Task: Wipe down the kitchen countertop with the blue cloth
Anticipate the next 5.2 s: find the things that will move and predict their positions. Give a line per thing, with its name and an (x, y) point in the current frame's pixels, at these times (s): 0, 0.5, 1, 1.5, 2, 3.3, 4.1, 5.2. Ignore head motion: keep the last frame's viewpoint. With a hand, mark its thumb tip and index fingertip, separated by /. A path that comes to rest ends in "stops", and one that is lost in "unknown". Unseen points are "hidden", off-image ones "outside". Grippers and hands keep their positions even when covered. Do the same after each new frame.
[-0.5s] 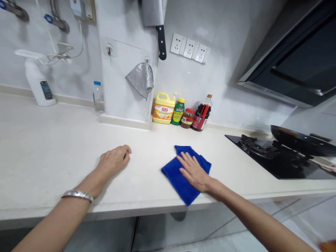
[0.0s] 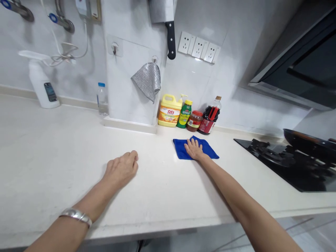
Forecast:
blue cloth: (195, 149) (163, 149) (197, 200) (270, 198) (254, 169) (169, 145) (164, 141) (231, 156)
left hand: (133, 162)/(135, 161) (133, 160)/(134, 161) (135, 159)/(133, 158) (180, 162)/(175, 166) (173, 158)/(173, 161) (178, 166)/(181, 168) (181, 172)/(186, 172) (175, 164)/(178, 165)
right hand: (185, 144)/(188, 140) (154, 146)/(155, 138) (194, 208)/(182, 183) (260, 197)/(248, 181) (241, 160)/(243, 157) (164, 149)/(159, 139) (159, 135)/(159, 129) (225, 148)/(227, 145)

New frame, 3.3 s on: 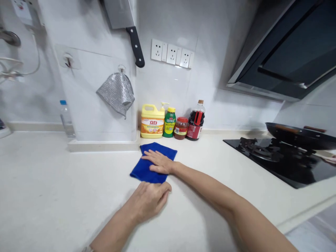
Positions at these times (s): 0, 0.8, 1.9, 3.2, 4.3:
blue cloth: (154, 163) (150, 157) (224, 160) (196, 225) (194, 206)
left hand: (164, 193)/(169, 192) (169, 200)/(174, 198) (161, 190)/(165, 189) (167, 183)/(161, 185) (157, 176)/(156, 181)
right hand: (148, 169)/(142, 158) (143, 151)/(144, 144) (217, 154)/(218, 149) (182, 210)/(169, 187) (185, 196)/(172, 184)

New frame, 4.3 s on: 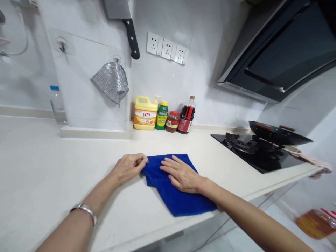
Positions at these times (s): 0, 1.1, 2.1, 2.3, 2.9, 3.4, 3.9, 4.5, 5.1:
blue cloth: (177, 184) (175, 172) (166, 179) (165, 178) (165, 175) (166, 180) (164, 181) (163, 182) (175, 179)
left hand: (147, 159)/(146, 165) (160, 156)/(154, 162) (136, 152)/(131, 147) (140, 151)/(138, 141) (150, 163)/(150, 157) (149, 165)/(150, 157) (150, 177)/(153, 174) (148, 180)/(133, 202) (132, 161)/(130, 152)
right hand: (171, 177)/(160, 167) (170, 159)/(165, 153) (176, 166)/(167, 161) (174, 187)/(163, 188) (155, 201)/(151, 194) (173, 177)/(176, 197) (165, 171)/(159, 165) (168, 170)/(162, 157) (177, 174)/(171, 162)

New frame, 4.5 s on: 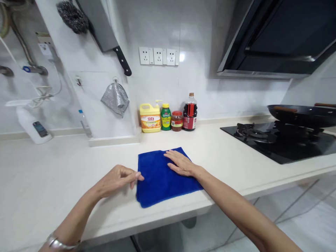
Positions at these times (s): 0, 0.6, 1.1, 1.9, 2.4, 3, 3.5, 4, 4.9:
blue cloth: (166, 176) (176, 174) (179, 175) (207, 173) (236, 158) (203, 143) (166, 145) (162, 170) (172, 190)
left hand: (143, 173)/(134, 190) (140, 160)/(139, 153) (141, 160)/(139, 153) (140, 159)/(138, 153) (140, 160)/(138, 153) (141, 160)/(139, 153) (141, 160)/(139, 152) (141, 157)/(138, 149) (175, 198)/(166, 176)
right hand: (169, 165)/(164, 155) (177, 168)/(173, 158) (183, 152)/(182, 148) (196, 173)/(193, 159) (221, 153)/(223, 146) (187, 138)/(194, 135) (150, 145)/(155, 138) (144, 172)/(146, 158) (179, 188)/(176, 172)

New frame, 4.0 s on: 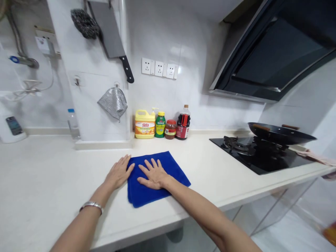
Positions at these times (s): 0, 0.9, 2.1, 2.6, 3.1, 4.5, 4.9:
blue cloth: (155, 178) (165, 199) (162, 160) (160, 152) (161, 159) (164, 195) (165, 189)
left hand: (133, 164)/(130, 156) (168, 207)/(160, 185) (163, 156)/(162, 152) (161, 150)/(160, 145) (162, 157)/(160, 151) (167, 188)/(161, 173) (171, 182)/(166, 168)
right hand: (136, 180)/(139, 165) (173, 197)/(169, 181) (164, 157)/(165, 151) (162, 149)/(163, 144) (163, 155)/(165, 149) (169, 178)/(168, 166) (168, 175)/(168, 164)

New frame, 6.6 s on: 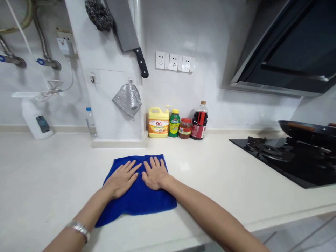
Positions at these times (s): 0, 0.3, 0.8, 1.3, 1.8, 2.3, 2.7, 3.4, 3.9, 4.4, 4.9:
blue cloth: (139, 188) (138, 176) (139, 168) (139, 176) (145, 200) (162, 217) (188, 214) (200, 186) (194, 200) (158, 204) (116, 201)
left hand: (137, 174)/(141, 165) (138, 166)/(139, 159) unknown
right hand: (142, 173)/(145, 162) (141, 165)/(145, 156) (141, 158)/(145, 150) (144, 166)/(146, 157) (151, 186)/(153, 171) (169, 209)/(166, 187) (193, 200)/(186, 182) (202, 177)/(199, 165) (198, 187)/(197, 173) (162, 188)/(165, 173) (176, 166)/(174, 159)

